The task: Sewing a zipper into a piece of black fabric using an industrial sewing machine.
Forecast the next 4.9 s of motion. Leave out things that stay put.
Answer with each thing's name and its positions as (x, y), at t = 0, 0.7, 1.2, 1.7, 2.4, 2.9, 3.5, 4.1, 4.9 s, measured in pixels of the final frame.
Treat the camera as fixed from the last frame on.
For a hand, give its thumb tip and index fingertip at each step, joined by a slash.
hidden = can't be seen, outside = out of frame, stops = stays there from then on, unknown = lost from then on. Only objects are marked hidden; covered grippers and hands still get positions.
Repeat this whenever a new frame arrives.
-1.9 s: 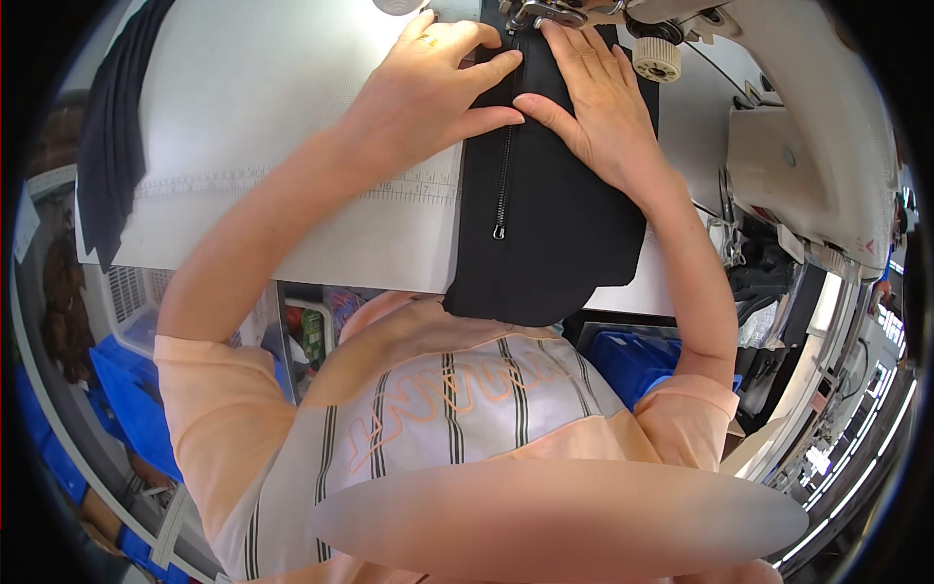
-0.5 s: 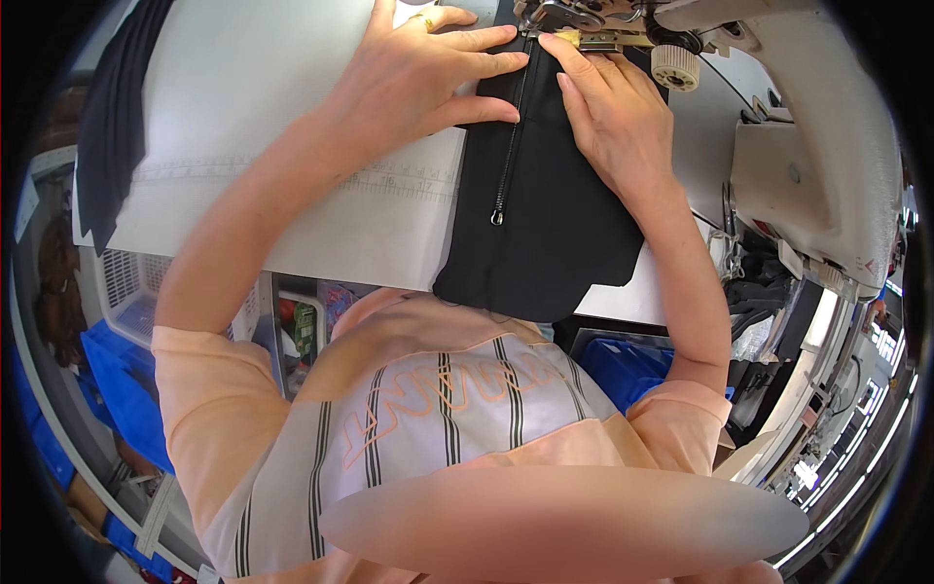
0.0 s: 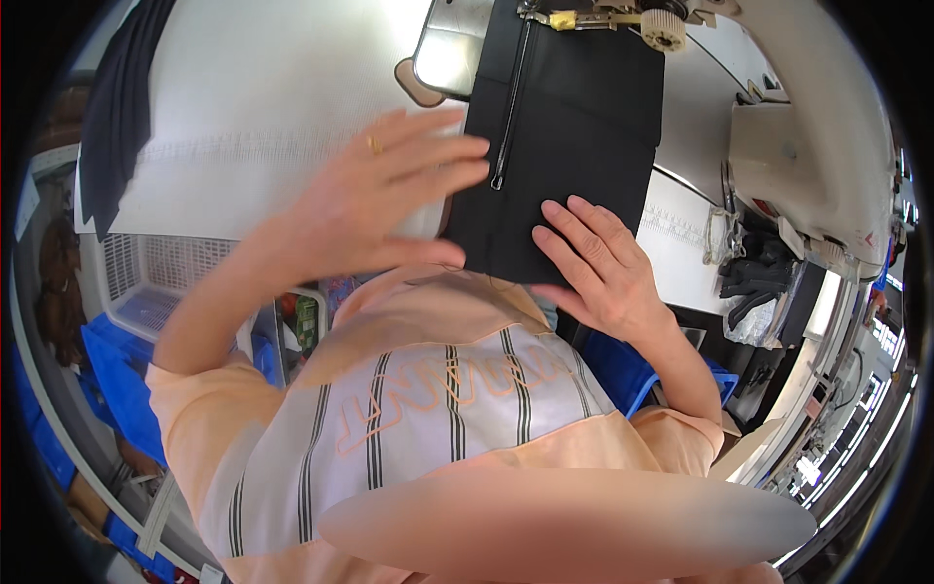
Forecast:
black fabric panel with zipper: (562, 139) (566, 117) (561, 152) (550, 146) (564, 129) (565, 117) (567, 74) (568, 49) (545, 54)
left hand: (450, 233)/(486, 161) (502, 174)/(487, 159) (453, 233)/(498, 202) (453, 239)/(492, 203) (475, 130)/(489, 85) (473, 110)/(492, 71) (497, 88)/(500, 46) (498, 100)/(504, 62) (502, 81)/(509, 52)
right hand: (541, 281)/(542, 230) (538, 247)/(554, 203) (555, 295)/(559, 267) (564, 126)/(537, 88) (524, 235)/(493, 192) (532, 225)/(495, 186) (540, 170)/(510, 133) (552, 115)/(527, 76) (596, 33)/(579, 43)

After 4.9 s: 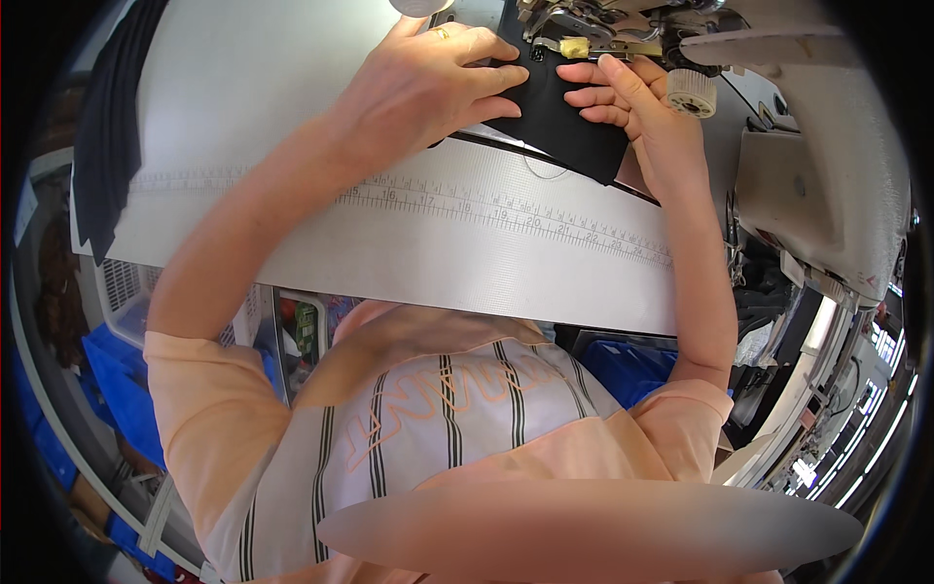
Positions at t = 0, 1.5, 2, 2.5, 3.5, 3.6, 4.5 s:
black fabric panel with zipper: (552, 80) (585, 68) (589, 74) (568, 94) (578, 158) (578, 159) (566, 165)
left hand: (506, 108)/(514, 77) (504, 83)/(521, 48) (499, 81)/(523, 52) (470, 69)/(502, 51) (500, 125)/(514, 74) (501, 126)/(514, 74) (505, 136)/(527, 72)
right hand: (608, 59)/(588, 67) (910, 268)/(906, 264) (818, 261)/(826, 233) (690, 20)/(703, 10) (551, 63)/(552, 62) (553, 66)/(554, 66) (576, 97)/(548, 62)

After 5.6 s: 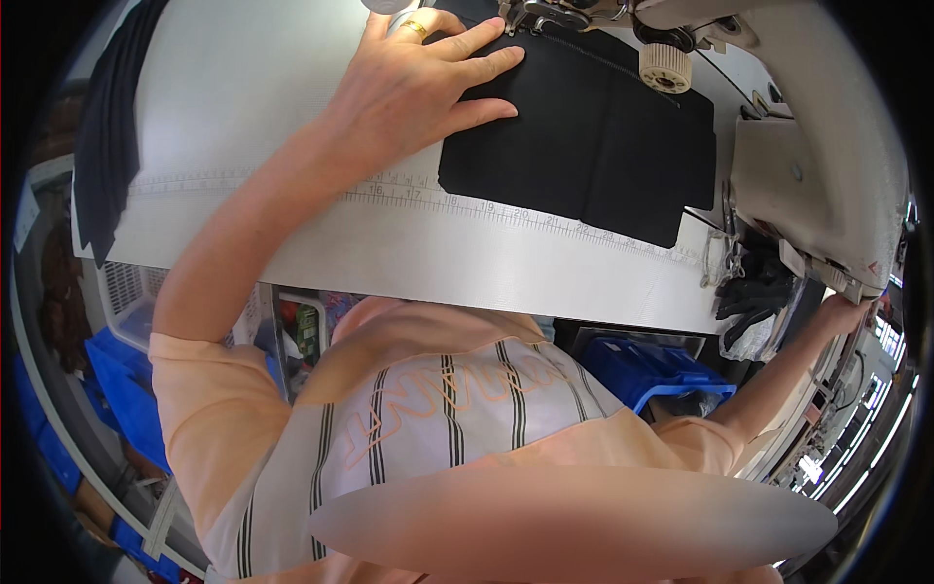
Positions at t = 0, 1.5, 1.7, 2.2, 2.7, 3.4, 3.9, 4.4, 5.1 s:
left hand: (492, 107)/(516, 52) (446, 90)/(471, 44) (442, 75)/(464, 31) (444, 77)/(466, 30) (440, 71)/(464, 29) (449, 79)/(469, 34) (474, 90)/(497, 40) (496, 106)/(520, 53) (538, 68)/(526, 33)
right hand: (877, 287)/(875, 279) (860, 295)/(852, 301) (813, 388)/(813, 397) (791, 414)/(789, 416) (791, 412)/(798, 419) (841, 334)/(849, 346) (886, 212)/(887, 206) (878, 231)/(875, 241) (647, 106)/(642, 74)

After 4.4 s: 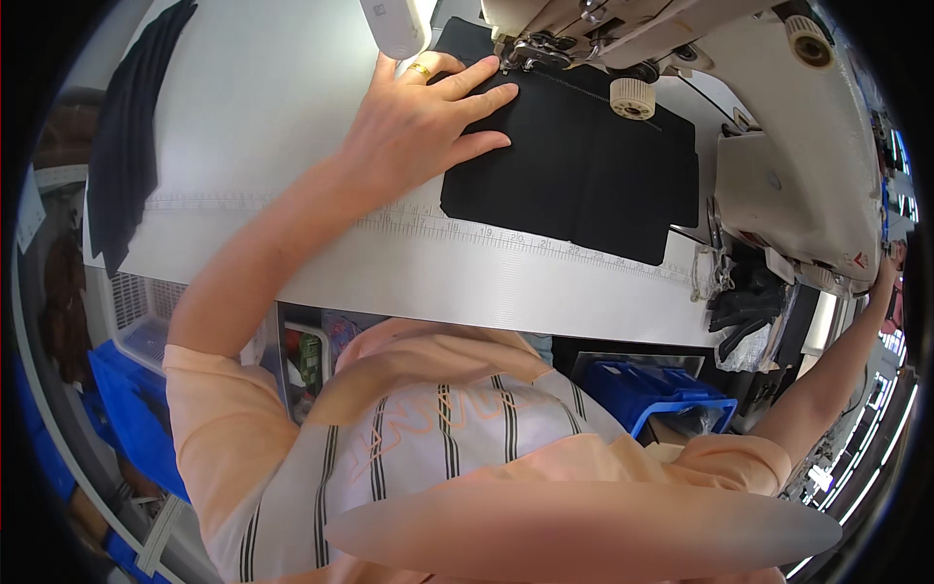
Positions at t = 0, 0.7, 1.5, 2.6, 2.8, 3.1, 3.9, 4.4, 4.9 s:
left hand: (492, 139)/(513, 89) (530, 103)/(518, 68) (185, 508)/(183, 515) (267, 228)/(279, 177) (416, 163)/(432, 104) (451, 124)/(464, 72) (438, 154)/(476, 80) (485, 133)/(506, 81) (494, 139)/(514, 87)
right hand: (868, 228)/(866, 239) (631, 132)/(627, 102) (768, 60)/(763, 61) (867, 191)/(869, 201) (871, 197)/(871, 203) (869, 190)/(871, 207) (874, 207)/(878, 223) (874, 216)/(879, 220) (897, 232)/(886, 239)

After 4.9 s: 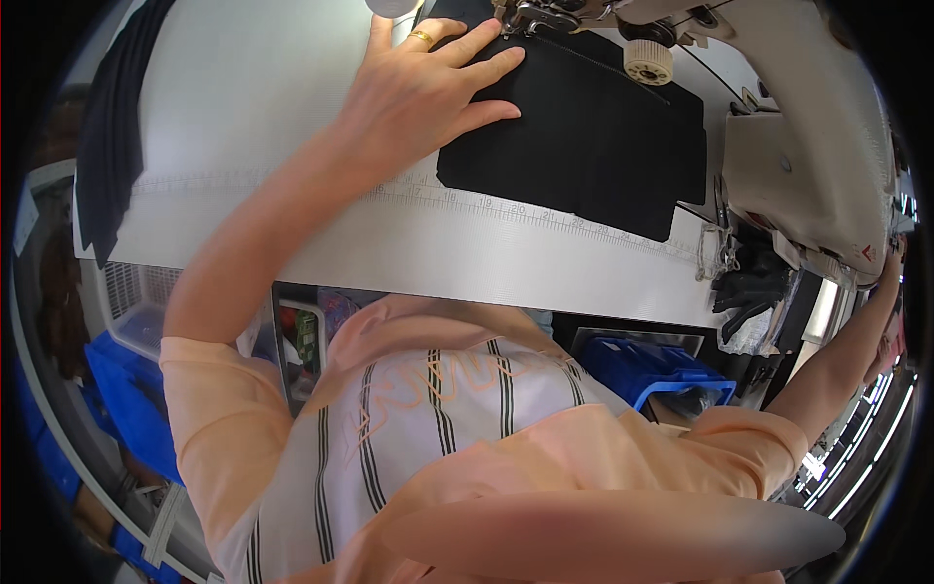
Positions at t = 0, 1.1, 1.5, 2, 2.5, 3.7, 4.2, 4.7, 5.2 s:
black fabric panel with zipper: (581, 131) (571, 127) (576, 135) (576, 134) hidden (584, 140) (579, 132) (533, 163) (497, 326)
right hand: (900, 230)/(889, 235) (891, 274)/(881, 261) (879, 279)/(877, 261) (880, 277)/(877, 259) (879, 284)/(878, 267) (863, 281)/(862, 263) (736, 230)/(777, 186) (610, 151)/(611, 165) (561, 393)/(561, 384)

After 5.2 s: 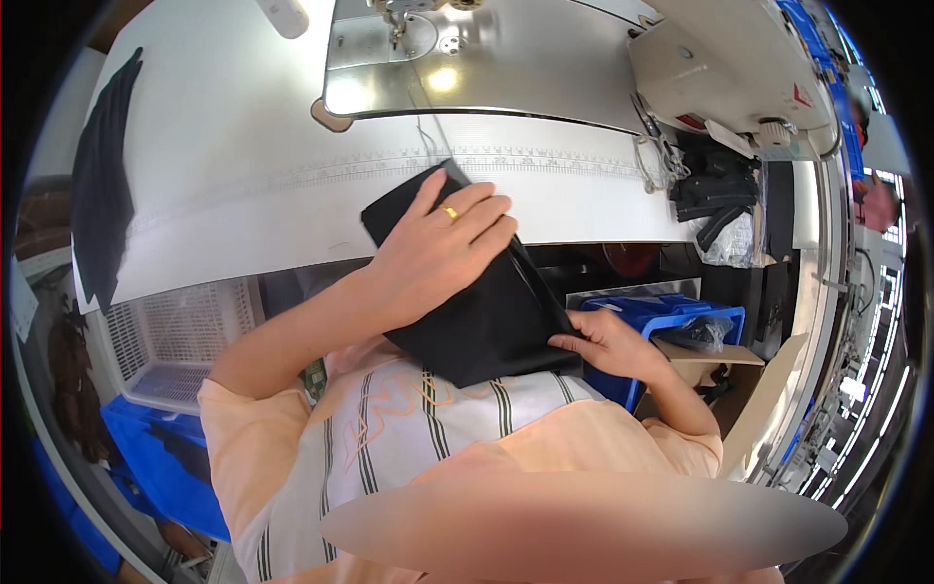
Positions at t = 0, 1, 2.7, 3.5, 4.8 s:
black fabric panel with zipper: (474, 299) (471, 289) (340, 180) (433, 280) (436, 308)
metal thread snips: (648, 124) (421, 127) (541, 77) stops
left hand: (483, 249)/(515, 219) (455, 241)/(469, 219) (283, 134)/(280, 88) (401, 295)/(407, 280) (393, 318)/(396, 326)
right hand: (552, 345)/(551, 339) (423, 145)/(432, 119) (447, 98)/(455, 68) (488, 251)/(476, 233) (456, 290)/(447, 291)

